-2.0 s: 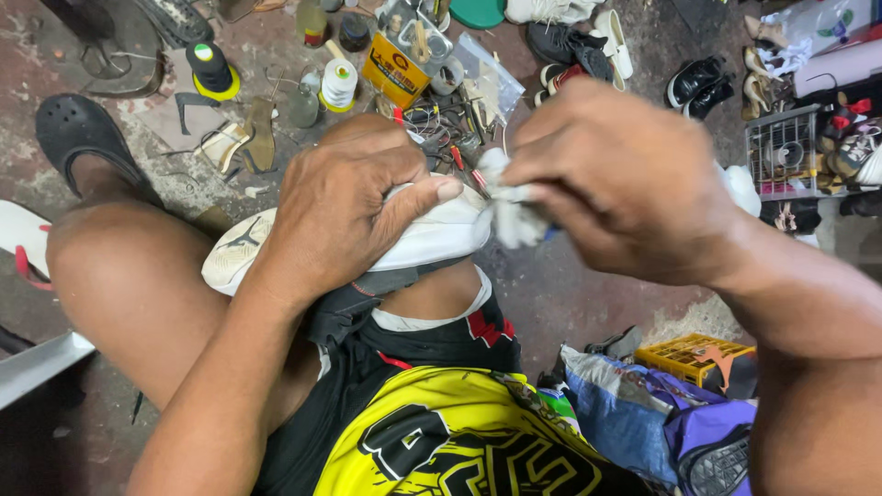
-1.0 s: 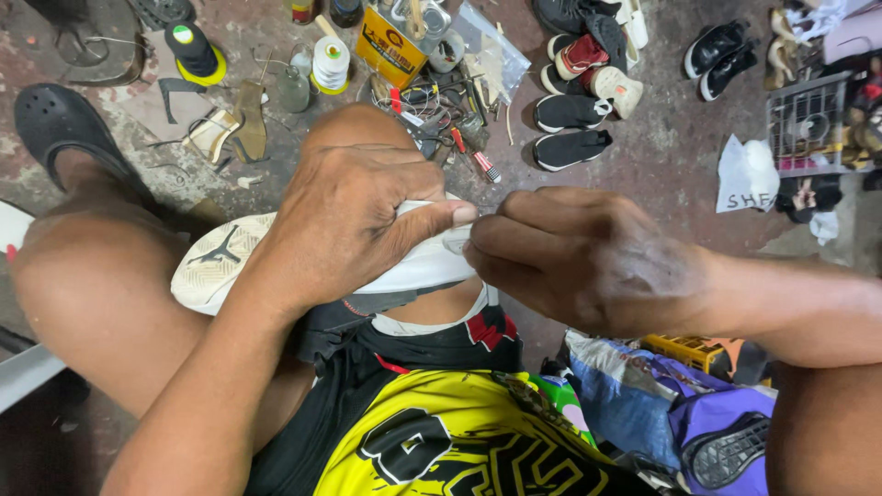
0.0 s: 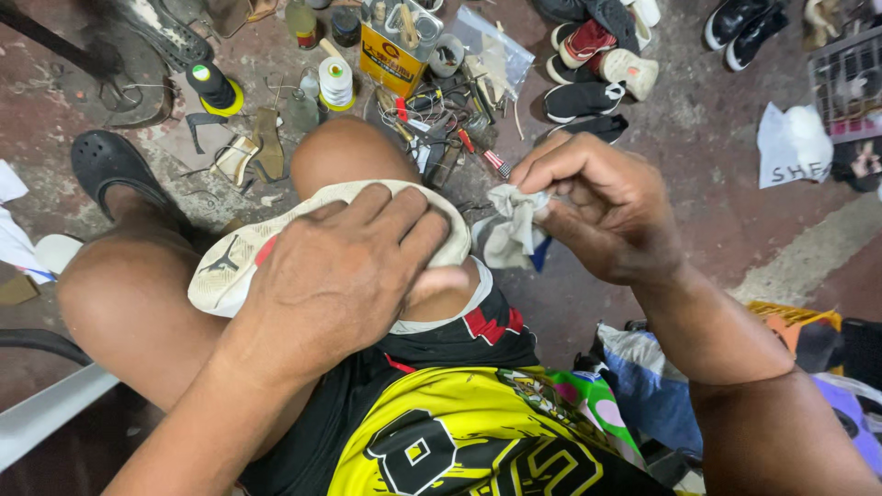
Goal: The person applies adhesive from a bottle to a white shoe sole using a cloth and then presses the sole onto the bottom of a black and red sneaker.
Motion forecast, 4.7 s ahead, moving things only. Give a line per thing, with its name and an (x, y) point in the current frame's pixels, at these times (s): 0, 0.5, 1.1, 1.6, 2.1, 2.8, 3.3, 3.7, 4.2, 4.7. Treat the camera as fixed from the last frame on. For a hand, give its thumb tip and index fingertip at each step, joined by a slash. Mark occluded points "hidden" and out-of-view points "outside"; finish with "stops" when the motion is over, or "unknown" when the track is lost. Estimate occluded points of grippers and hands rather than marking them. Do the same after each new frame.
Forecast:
black and red sneaker with white sole: (331, 251) (348, 247) (371, 274) (385, 278) (380, 286) (348, 337) (317, 368) (317, 380) (334, 369) (345, 352)
small white cloth with blue patch: (513, 227) (516, 240) (490, 260) (487, 268) (486, 254) (430, 299) hidden hidden hidden hidden
left hand: (458, 279)/(428, 233) (461, 250)/(416, 247) (406, 259)/(363, 253) (430, 280)/(368, 265) (404, 260)/(379, 263) (405, 257)/(382, 282) (413, 253)/(413, 269) (427, 272)/(432, 262) (434, 252)/(443, 238) (427, 235)/(451, 231)
right hand: (530, 206)/(529, 190) (535, 223)/(531, 209) (511, 246)/(503, 232) (510, 251)/(501, 237) (505, 237)/(488, 211) (462, 296)/(421, 286) (420, 338)/(411, 312) (426, 331)/(400, 327) (402, 344)/(369, 335) (424, 310)/(402, 292)

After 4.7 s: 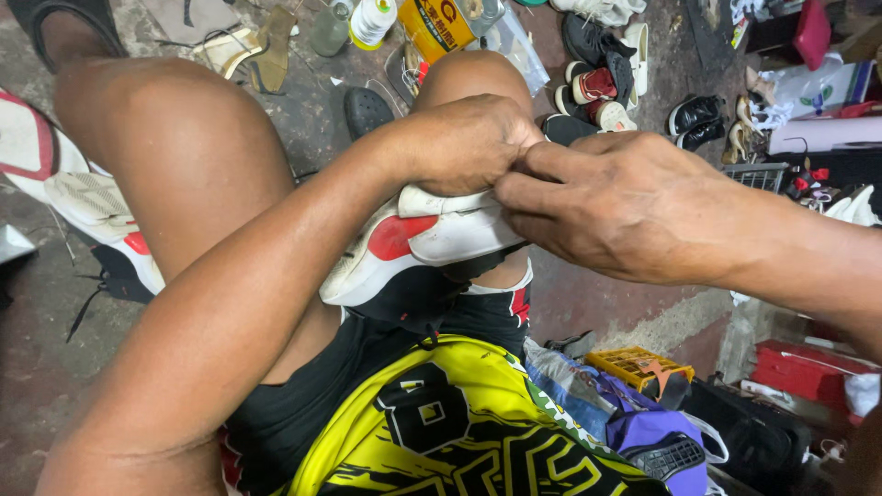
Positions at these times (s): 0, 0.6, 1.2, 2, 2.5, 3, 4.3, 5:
black and red sneaker with white sole: (425, 248) (458, 233) (450, 189) (308, 154) (296, 151) (304, 139) stops
small white cloth with blue patch: hidden (600, 105) (597, 147) (492, 156) (428, 137) (398, 136) (395, 108) (381, 112)
left hand: (509, 175)/(529, 182) (508, 175)/(514, 153) (399, 91)/(353, 127) (300, 74)/(277, 100) (323, 121)/(297, 130) (360, 107)/(352, 116) (389, 114)/(387, 107) (337, 69)/(314, 11)
right hand: (530, 234)/(523, 206) (637, 122)/(646, 94) (614, 145)/(613, 116) (490, 163)/(492, 150) (438, 139)/(435, 132) (402, 145)/(403, 139) (393, 115)/(383, 114) (377, 113)/(373, 110)

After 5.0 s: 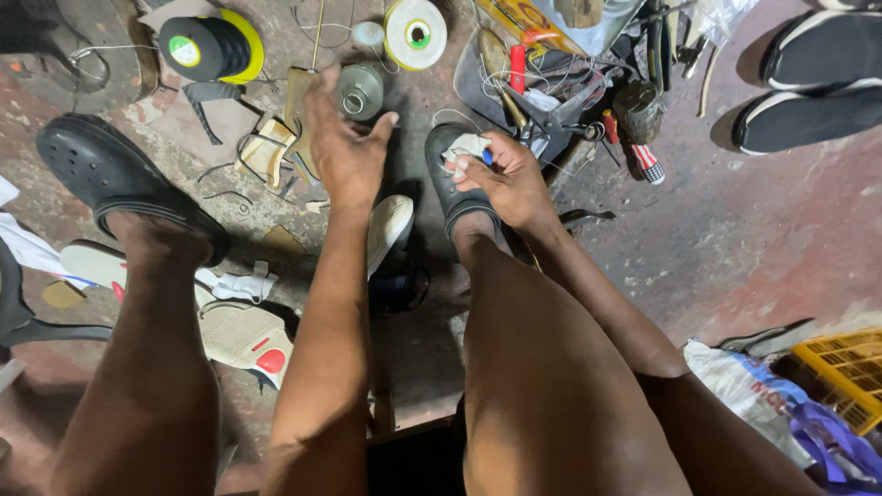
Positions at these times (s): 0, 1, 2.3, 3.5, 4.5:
small white cloth with blue patch: (467, 152) (392, 116) (504, 130) (602, 160) outside
small clear glass bottle: (360, 91) (378, 163) (353, 100) (345, 89) (345, 89)
left hand: (394, 117)/(332, 68) (399, 202)/(366, 160) (383, 123)/(341, 74) (356, 206)/(353, 197) outside
right hand: (462, 160)/(457, 152) (392, 118)/(396, 123) (504, 131)/(492, 128) (600, 168)/(587, 166) outside

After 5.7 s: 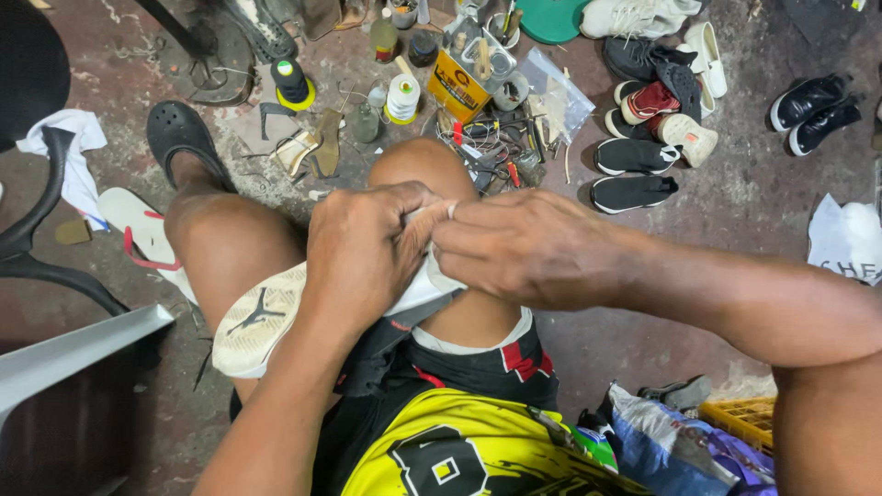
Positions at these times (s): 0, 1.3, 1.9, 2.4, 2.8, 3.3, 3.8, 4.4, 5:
black and red sneaker with white sole: (345, 310) (349, 297) (372, 292) (374, 290) (421, 267) (459, 227) (499, 226) (433, 295) (401, 303)
small white cloth with blue patch: (441, 269) (474, 246) (471, 246) (434, 245) (568, 190) (575, 205) (606, 186) (476, 279) (427, 283)
left hand: (444, 205)/(435, 204) (418, 185)/(389, 202) (404, 182)/(389, 198) (393, 174)/(371, 198) (418, 187)/(400, 180) (444, 180)/(405, 183) (464, 211)/(443, 200) (475, 209)/(460, 216) (446, 192)/(437, 201)
right hand: (475, 280)/(464, 261) (498, 246)/(476, 228) (491, 239)/(470, 224) (451, 239)/(426, 227) (543, 194)/(556, 172) (596, 206)/(573, 187) (613, 188)/(602, 170) (513, 283)/(484, 258) (457, 268)/(436, 258)

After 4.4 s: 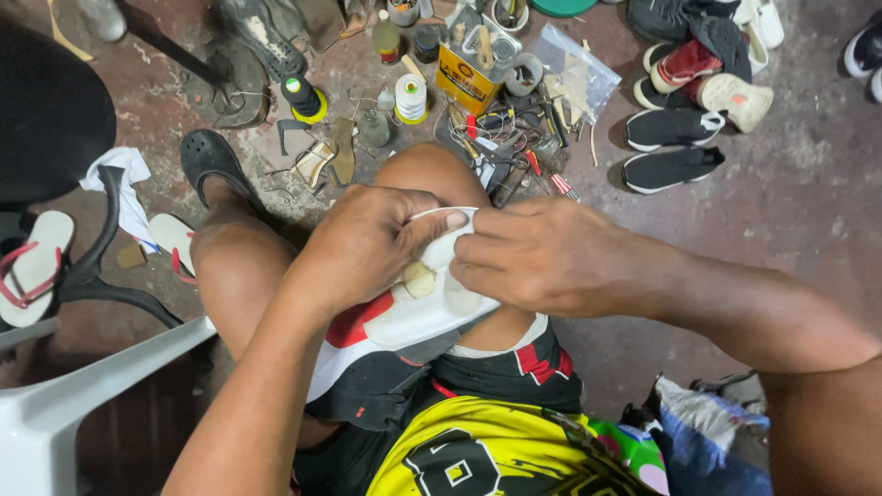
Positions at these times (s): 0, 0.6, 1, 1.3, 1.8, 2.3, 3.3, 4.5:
small white cloth with blue patch: (459, 292) (413, 297) (470, 274) (438, 285) (413, 294) (507, 236) (434, 281) (421, 278)
left hand: (456, 221)/(446, 227) (427, 205)/(422, 213) (421, 233)/(416, 236) (413, 217)/(407, 224) (404, 229)/(405, 223) (417, 232)/(415, 236) (426, 205)/(411, 228) (411, 201)/(413, 227)
right hand: (497, 295)/(467, 271) (443, 281)/(422, 272) (507, 269)/(475, 251) (462, 274)/(453, 263) (440, 276)/(415, 274) (493, 226)/(493, 205) (463, 268)/(459, 260) (449, 265)/(425, 248)

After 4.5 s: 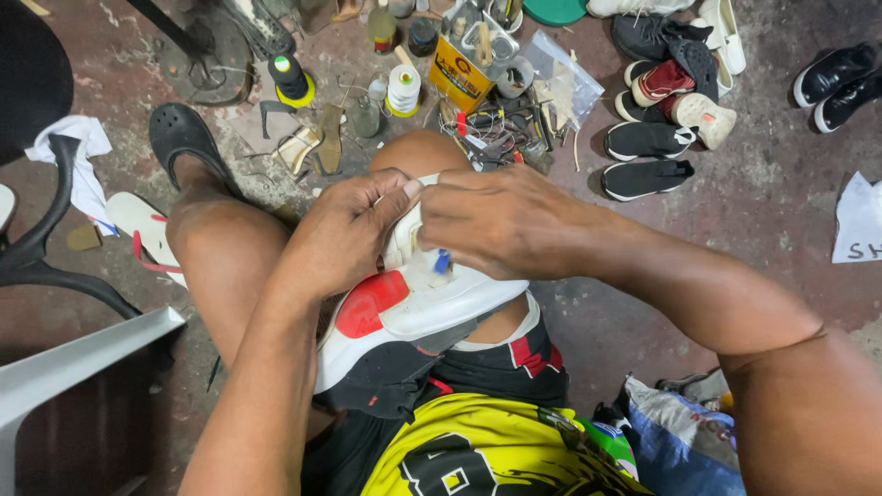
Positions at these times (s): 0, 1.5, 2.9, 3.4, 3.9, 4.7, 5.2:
black and red sneaker with white sole: (411, 303) (469, 249) (405, 263) (403, 261) (403, 259) stops
small white cloth with blue patch: (430, 269) (583, 214) (456, 288) (467, 282) (481, 292) (452, 273) (446, 269)
left hand: (421, 189)/(419, 217) (496, 171)/(454, 170) (506, 179)/(459, 188) (508, 178)/(466, 193) (514, 173)/(484, 190) (416, 203)/(421, 183) (430, 192)/(423, 161)
right hand: (458, 256)/(435, 238) (582, 220)/(578, 201) (482, 286)/(476, 268) (496, 287)/(487, 264) (512, 293)/(502, 280) (486, 268)/(477, 252) (483, 265)/(477, 252)

